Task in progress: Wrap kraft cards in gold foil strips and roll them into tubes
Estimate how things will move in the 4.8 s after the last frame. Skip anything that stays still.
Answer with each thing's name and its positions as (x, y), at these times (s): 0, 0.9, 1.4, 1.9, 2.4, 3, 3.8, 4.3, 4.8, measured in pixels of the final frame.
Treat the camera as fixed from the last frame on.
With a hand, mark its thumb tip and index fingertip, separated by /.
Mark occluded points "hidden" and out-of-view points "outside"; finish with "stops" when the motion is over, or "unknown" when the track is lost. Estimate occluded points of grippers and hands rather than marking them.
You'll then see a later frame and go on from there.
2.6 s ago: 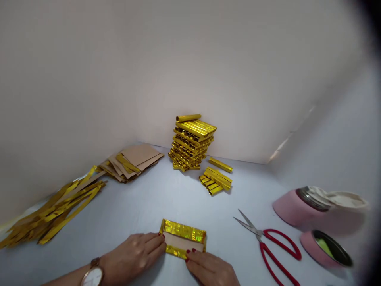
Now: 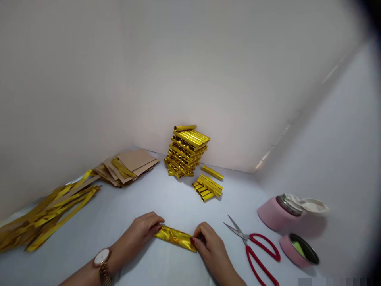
gold foil-wrapped kraft card: (176, 238) (173, 242) (174, 241) (177, 241) (176, 241) (176, 242) (176, 240) (169, 239) (167, 239)
left hand: (161, 224)/(163, 230) (154, 226)/(159, 231) (154, 229)/(157, 236) (164, 240)/(178, 239) (166, 283)/(180, 241) (167, 283)/(182, 241) (168, 285)/(183, 245) (149, 270)/(168, 240) (163, 239)/(161, 244)
right hand: (197, 238)/(195, 241) (193, 244)/(191, 257) (192, 238)/(191, 249) (191, 236)/(190, 246) (195, 237)/(191, 234) (168, 278)/(176, 235) (185, 231)/(184, 210) (183, 230)/(181, 211) (183, 230)/(180, 212)

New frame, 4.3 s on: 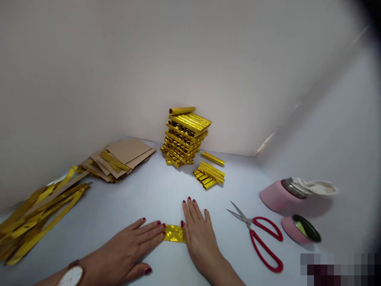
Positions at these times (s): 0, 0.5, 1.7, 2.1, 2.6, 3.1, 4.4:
gold foil-wrapped kraft card: (172, 234) (170, 233) (187, 234) (181, 234) (184, 235) (180, 236) (178, 234)
left hand: (153, 270)/(170, 237) (165, 236)/(164, 240) (177, 219)/(184, 205) (176, 219)/(185, 205) (176, 220)/(184, 204) (178, 220)/(184, 205) (167, 266)/(177, 232)
right hand: (185, 222)/(182, 202) (185, 222)/(182, 204) (205, 223)/(197, 206) (189, 215)/(184, 198) (194, 216)/(190, 200) (171, 256)/(179, 224) (194, 251)/(194, 223)

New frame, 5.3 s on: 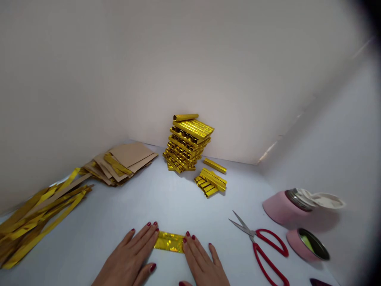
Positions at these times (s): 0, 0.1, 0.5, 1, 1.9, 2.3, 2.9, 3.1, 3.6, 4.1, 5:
left hand: (153, 260)/(163, 233) (150, 256)/(160, 232) (152, 240)/(159, 236) (154, 232)/(154, 245) (155, 255)/(159, 249) (170, 273)/(173, 238) (170, 278)/(175, 237) (167, 278)/(173, 238) (171, 279)/(178, 238) (146, 263)/(156, 235) (169, 266)/(177, 233)
right hand: (181, 280)/(184, 244) (182, 278)/(182, 243) (191, 265)/(182, 242) (199, 246)/(190, 243) (195, 254)/(183, 247) (196, 256)/(184, 250) (179, 261)/(179, 236) (195, 254)/(188, 234) (171, 275)/(172, 236) (176, 269)/(175, 236) (180, 265)/(189, 231)

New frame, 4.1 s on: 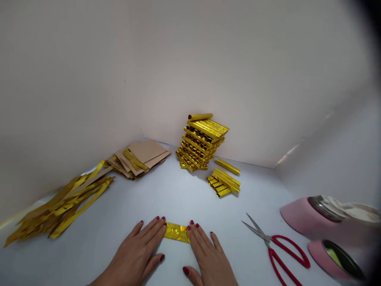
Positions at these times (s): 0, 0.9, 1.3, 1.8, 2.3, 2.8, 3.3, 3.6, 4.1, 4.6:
gold foil-wrapped kraft card: (176, 232) (187, 234) (180, 233) (178, 231) (181, 244) (182, 236) (176, 245) (180, 252) (187, 245) (185, 236)
left hand: (160, 251)/(169, 227) (181, 257)/(189, 227) (170, 251)/(179, 222) (166, 233)/(175, 225) (167, 222)/(173, 219) (173, 221)/(170, 200) (175, 220)/(174, 203) (183, 233)/(188, 209) (174, 227)/(181, 215) (173, 231)/(179, 229)
right hand: (188, 261)/(186, 230) (192, 258)/(201, 226) (188, 261)/(186, 229) (197, 254)/(187, 230) (200, 243)/(191, 242) (199, 241)/(190, 241) unknown

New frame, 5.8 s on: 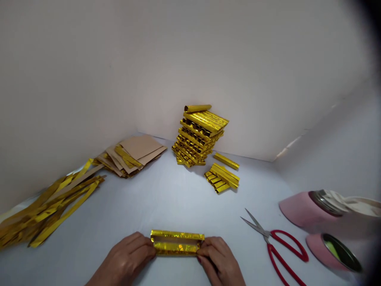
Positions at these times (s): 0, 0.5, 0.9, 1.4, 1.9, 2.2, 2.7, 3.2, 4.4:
gold foil-wrapped kraft card: (177, 243) (178, 239) (178, 238) stops
left hand: (153, 253)/(157, 259) (153, 243)/(157, 245) (154, 242)/(157, 247) (153, 240)/(156, 242) (155, 238)/(155, 245) (155, 238)/(157, 244) (155, 240)/(157, 246) (162, 252)/(177, 248) outside/(173, 249)
right hand: (203, 254)/(198, 257) (204, 245)/(202, 252) (204, 243)/(202, 248) (204, 245)/(202, 249) (204, 246)/(202, 249) (204, 245)/(201, 249) (205, 243)/(202, 249) (203, 243)/(201, 248) (183, 260)/(179, 248)

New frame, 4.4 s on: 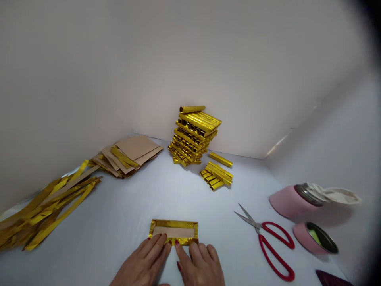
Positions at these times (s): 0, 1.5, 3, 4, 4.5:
gold foil-wrapped kraft card: (174, 232) (174, 233) (176, 246) (178, 234) (174, 235)
left hand: (169, 283)/(171, 245) (160, 278)/(166, 248) (167, 240)/(179, 221) (172, 242)/(176, 239) (168, 245)/(178, 229)
right hand: (181, 255)/(177, 244) (186, 263)/(180, 248) unknown

